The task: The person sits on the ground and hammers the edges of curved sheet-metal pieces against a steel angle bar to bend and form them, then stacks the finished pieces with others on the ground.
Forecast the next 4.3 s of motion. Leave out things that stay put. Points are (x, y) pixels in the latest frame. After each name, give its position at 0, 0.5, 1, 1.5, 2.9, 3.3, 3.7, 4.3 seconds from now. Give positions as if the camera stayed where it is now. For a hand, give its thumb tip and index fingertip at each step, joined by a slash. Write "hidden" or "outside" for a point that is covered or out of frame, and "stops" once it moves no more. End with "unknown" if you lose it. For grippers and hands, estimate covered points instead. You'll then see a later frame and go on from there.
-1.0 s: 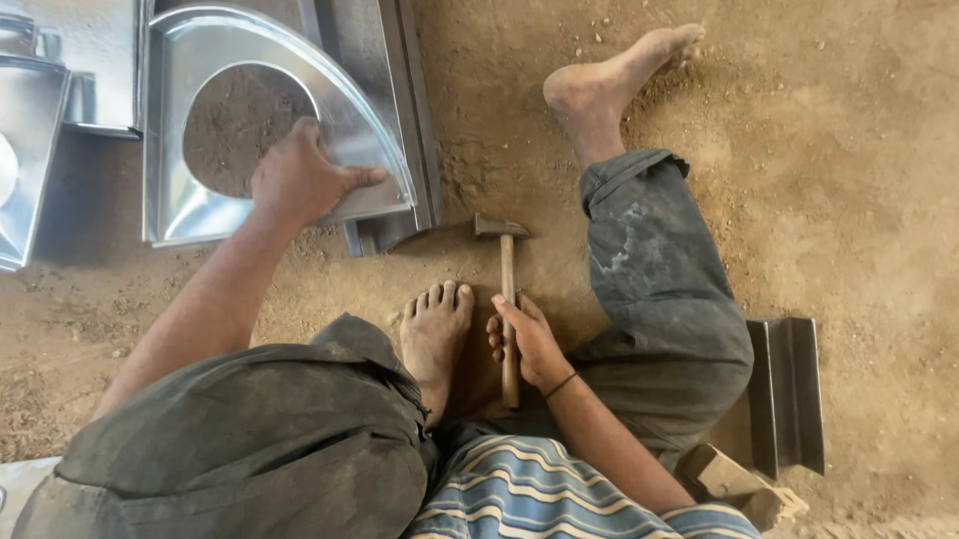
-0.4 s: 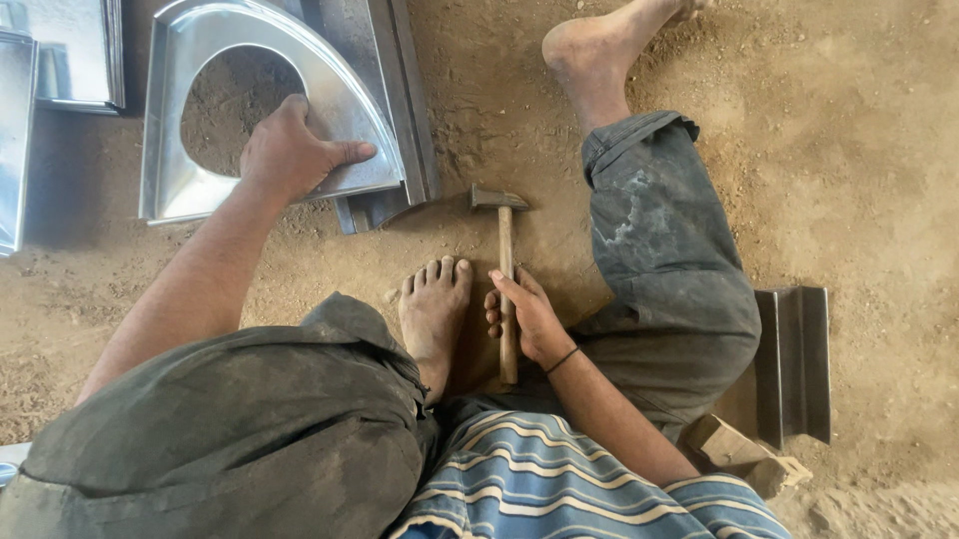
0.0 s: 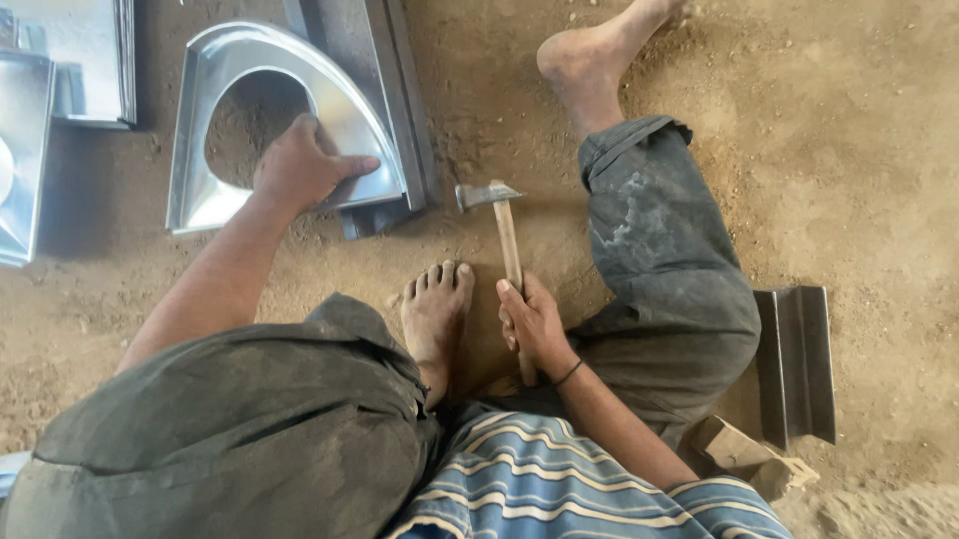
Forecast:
quarter-circle sheet-metal piece with round hole: (282, 132) (280, 131) (278, 128) (280, 130) (287, 146) (290, 147) (296, 152) (296, 156)
hammer with wooden handle: (509, 255) (504, 243) (464, 242) (495, 226) (455, 252) (472, 246) (490, 247) (503, 227)
left hand: (377, 167)/(325, 151) (378, 165)/(325, 148) (380, 167)/(328, 147) (377, 179)/(327, 150) (380, 210)/(330, 176) (382, 220)/(334, 188) (386, 229)/(340, 200) (382, 238)/(340, 200)
right hand: (499, 283)/(503, 292) (498, 289)/(493, 286) (487, 272)/(481, 286) (492, 267)/(485, 288) (476, 278)/(472, 307) (478, 281)/(473, 310) (487, 278)/(477, 316) (493, 271)/(479, 302)

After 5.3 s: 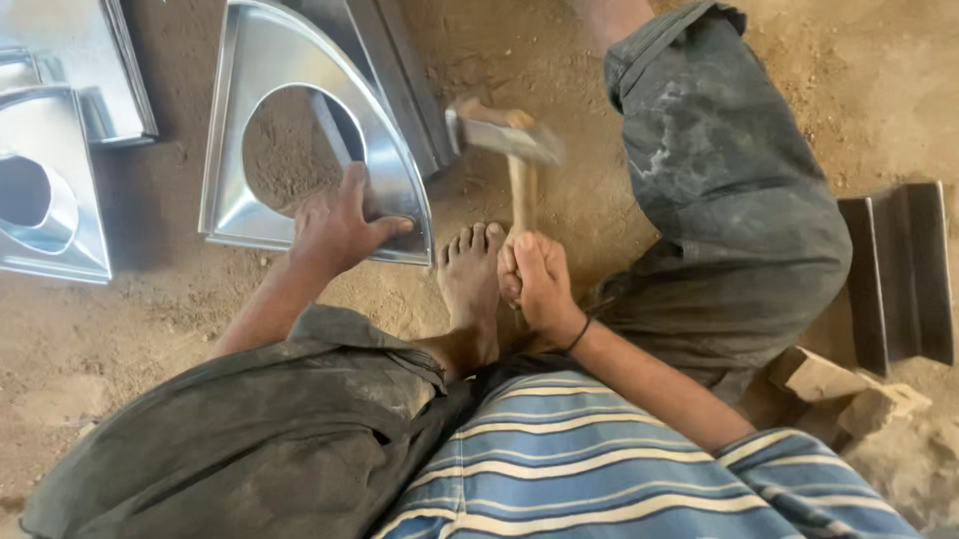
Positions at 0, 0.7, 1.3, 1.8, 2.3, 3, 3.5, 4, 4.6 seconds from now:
quarter-circle sheet-metal piece with round hole: (310, 142) (323, 156) (321, 155) (321, 165) (324, 164) (326, 167) (323, 167) (343, 164) (325, 181)
hammer with wooden handle: (523, 198) (498, 214) (532, 201) (491, 204) (515, 204) (474, 220) (485, 187) (517, 190) (521, 190)
left hand: (405, 221)/(354, 161) (412, 239)/(368, 187) (411, 245)/(371, 195) (406, 259)/(365, 201) (407, 259)/(366, 198) (407, 267)/(370, 201) (406, 273)/(372, 206) (412, 250)/(379, 196) (420, 189)/(392, 187)
right hand: (516, 228)/(512, 265) (515, 231)/(509, 267) (516, 230)/(512, 265) (501, 234)/(502, 269) (512, 229)/(508, 263) (504, 236)/(506, 267) (502, 230)/(500, 265) (502, 210)/(509, 230) (509, 215)/(518, 225)

